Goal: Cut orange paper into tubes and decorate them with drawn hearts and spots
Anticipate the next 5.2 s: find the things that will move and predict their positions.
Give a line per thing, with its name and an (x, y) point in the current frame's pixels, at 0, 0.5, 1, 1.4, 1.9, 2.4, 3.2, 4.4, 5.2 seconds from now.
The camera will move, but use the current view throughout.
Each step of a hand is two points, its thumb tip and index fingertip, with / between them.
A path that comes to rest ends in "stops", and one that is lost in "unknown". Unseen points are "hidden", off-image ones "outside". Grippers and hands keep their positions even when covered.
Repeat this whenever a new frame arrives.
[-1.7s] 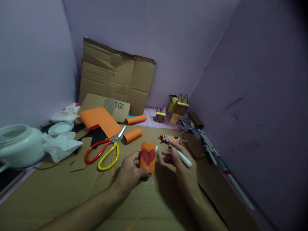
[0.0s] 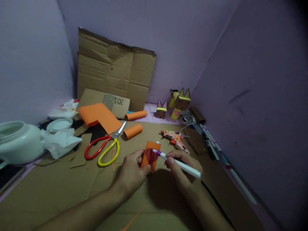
orange paper tube with a drawn heart: (151, 156) (151, 156) (151, 156) (151, 156) (149, 151) (151, 149) (148, 150) (151, 153) (151, 152)
white marker with purple tip: (177, 164) (176, 163) (177, 163) (178, 163) (178, 151) (172, 153) (187, 150) (174, 157) (171, 158)
left hand: (153, 166)/(155, 155) (154, 165)/(155, 158) (153, 167)/(155, 157) (154, 166)/(154, 156) (156, 161)/(153, 150) (156, 155)/(158, 152) (154, 160)/(153, 154) (151, 164)/(155, 159) (154, 164)/(154, 162)
right hand: (168, 158)/(165, 159) (168, 159)/(163, 159) (168, 158)/(164, 159) (169, 158)/(165, 160) (168, 146)/(167, 140) (160, 154)/(163, 143) (180, 145)/(173, 141) (165, 154)/(162, 150) (162, 156)/(159, 152)

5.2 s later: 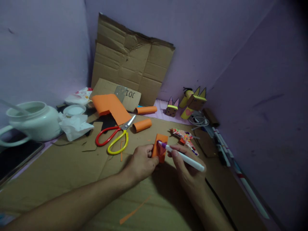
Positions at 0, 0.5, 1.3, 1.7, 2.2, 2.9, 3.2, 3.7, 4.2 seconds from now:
white marker with purple tip: (182, 156) (181, 157) (182, 158) (182, 159) (182, 159) (184, 160) (184, 160) (190, 159) (189, 157)
left hand: (162, 159)/(162, 157) (160, 159)/(162, 156) (162, 159)/(164, 156) (163, 158)/(165, 155) (162, 158)/(164, 154) (162, 157)/(163, 153) (162, 157)/(163, 152) (162, 157)/(163, 151) (161, 154)/(161, 149)
right hand: (173, 152)/(169, 148) (172, 153)/(168, 150) (172, 154)/(167, 152) (173, 153)/(168, 153) (174, 153)/(168, 155) (174, 154)/(170, 157) (175, 154)/(170, 158) (180, 152)/(175, 156) (181, 150)/(176, 153)

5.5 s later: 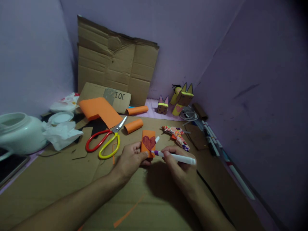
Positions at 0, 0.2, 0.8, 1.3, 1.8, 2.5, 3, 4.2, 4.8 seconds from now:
orange paper tube with a drawn heart: (148, 144) (149, 144) (149, 144) (149, 144) (149, 143) (149, 144) (149, 144) (155, 152) (158, 154)
white marker with purple tip: (174, 157) (183, 153) (172, 157) (187, 152) (178, 155) (178, 155) (182, 152) (177, 142) (175, 145)
left hand: (154, 154)/(152, 149) (152, 154)/(152, 149) (153, 154)/(153, 149) (151, 153)/(152, 149) (153, 154)/(153, 148) (154, 155)/(153, 149) (154, 153)/(153, 148) (148, 160)/(157, 156) (162, 166)/(158, 157)
right hand: (165, 152)/(160, 155) (174, 147)/(169, 151) (163, 152)/(159, 152) (177, 146)/(173, 147) (169, 150)/(165, 154) (169, 150)/(165, 154) (173, 145)/(169, 148) (168, 144)/(169, 132) (165, 149)/(166, 135)

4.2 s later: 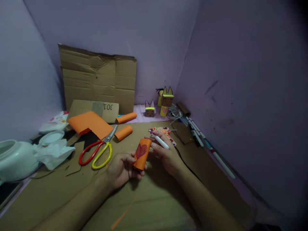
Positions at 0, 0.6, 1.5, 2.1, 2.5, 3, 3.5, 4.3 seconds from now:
white marker with purple tip: (160, 141) (158, 144) (167, 147) (164, 149) (163, 150) (164, 150) (165, 148) (166, 148)
left hand: (136, 161)/(145, 157) (148, 164)/(147, 157) (147, 158)/(145, 160) stops
right hand: (151, 144)/(153, 134) (148, 149)/(151, 137) (161, 142)/(159, 147) (157, 145)/(155, 150) (156, 147)/(154, 152) (156, 145)/(155, 152) (158, 143)/(156, 150) (159, 143)/(156, 149)

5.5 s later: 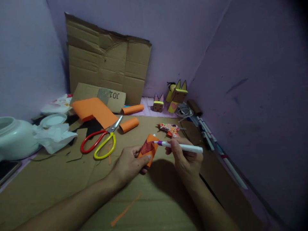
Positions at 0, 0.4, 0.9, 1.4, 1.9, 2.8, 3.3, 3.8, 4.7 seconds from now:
orange paper tube with a drawn heart: (148, 150) (148, 150) (149, 149) (148, 149) (148, 149) (148, 148) (150, 152) (154, 157) (144, 145)
white marker with purple tip: (178, 146) (177, 146) (178, 147) (178, 146) (177, 147) (183, 139) (170, 141) (173, 141) (176, 146)
left hand: (154, 155)/(151, 157) (154, 155)/(151, 157) (154, 156)/(152, 156) (154, 155)/(151, 156) (153, 154)/(151, 155) (153, 154)/(150, 153) (154, 162)/(153, 149) (161, 169)/(155, 164) (151, 155)/(148, 150)
right hand: (171, 141)/(168, 144) (170, 140)/(166, 144) (170, 140)/(167, 144) (171, 141)/(167, 145) (170, 141)/(167, 145) (177, 134)/(172, 128) (159, 141)/(163, 135) (159, 145)/(165, 136) (170, 141)/(167, 143)

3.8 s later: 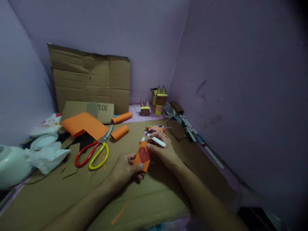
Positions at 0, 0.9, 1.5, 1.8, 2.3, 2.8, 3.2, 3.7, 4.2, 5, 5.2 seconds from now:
orange paper tube with a drawn heart: (143, 157) (135, 149) (134, 148) (134, 148) (134, 147) (134, 147) (135, 148) (135, 148) (137, 149) stops
white marker with purple tip: (157, 141) (159, 143) (153, 148) (153, 148) (153, 149) (153, 150) (151, 149) (151, 149) (153, 148) (159, 140) (161, 138)
left hand: (149, 165)/(146, 163) (141, 156)/(138, 152) (140, 154)/(139, 151) (140, 154)/(139, 151) (140, 154)/(139, 151) (139, 154)/(139, 151) (140, 155)/(141, 152) (141, 155)/(140, 153) (141, 157)/(142, 153) (141, 154)/(141, 152) (142, 155)/(142, 153)
right hand: (146, 146)/(151, 137) (153, 140)/(152, 143) (147, 147)/(145, 150) (147, 148)/(145, 149) (148, 148)/(145, 152) (147, 150)/(144, 152) (146, 151)/(142, 148) (147, 151)/(143, 150) (148, 150)/(143, 148) (154, 140)/(152, 133) (156, 137)/(154, 132)

